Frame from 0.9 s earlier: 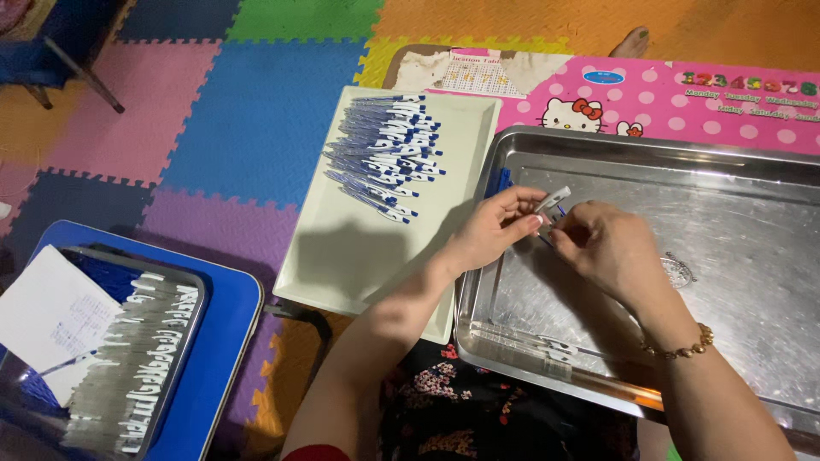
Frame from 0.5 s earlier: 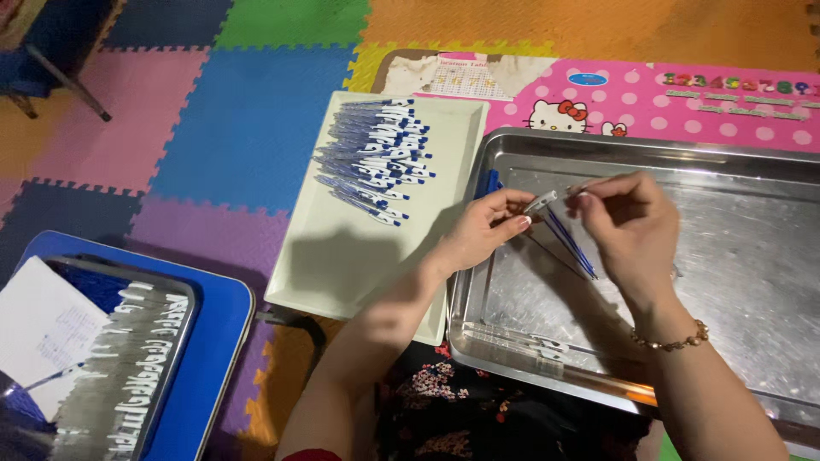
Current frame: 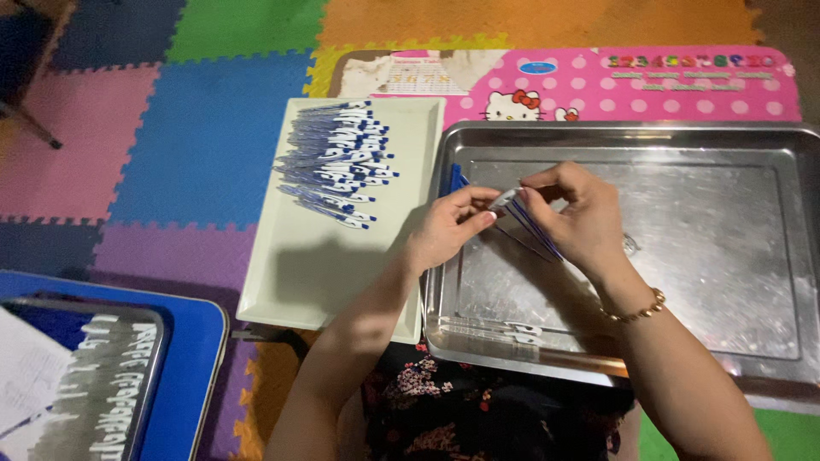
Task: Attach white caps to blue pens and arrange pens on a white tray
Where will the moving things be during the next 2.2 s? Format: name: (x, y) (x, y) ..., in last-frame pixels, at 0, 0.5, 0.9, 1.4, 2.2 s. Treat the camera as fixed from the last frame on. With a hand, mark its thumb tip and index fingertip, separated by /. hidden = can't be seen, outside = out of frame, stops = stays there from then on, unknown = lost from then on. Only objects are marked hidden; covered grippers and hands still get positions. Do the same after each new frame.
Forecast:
clear pen barrel with white clip: (501, 201) (483, 181) (488, 183) (497, 190) (503, 193)
blue ink refill: hidden (537, 224) (507, 220) (558, 166) (534, 172)
left hand: (495, 216)/(501, 193) (479, 201)/(481, 178) (483, 203)/(485, 181) (488, 210)/(493, 188) (491, 214)/(497, 191)
right hand: (524, 187)/(526, 177) (535, 210)/(536, 202) (532, 231)/(530, 213) (551, 176)/(567, 155) (535, 174)/(548, 155)

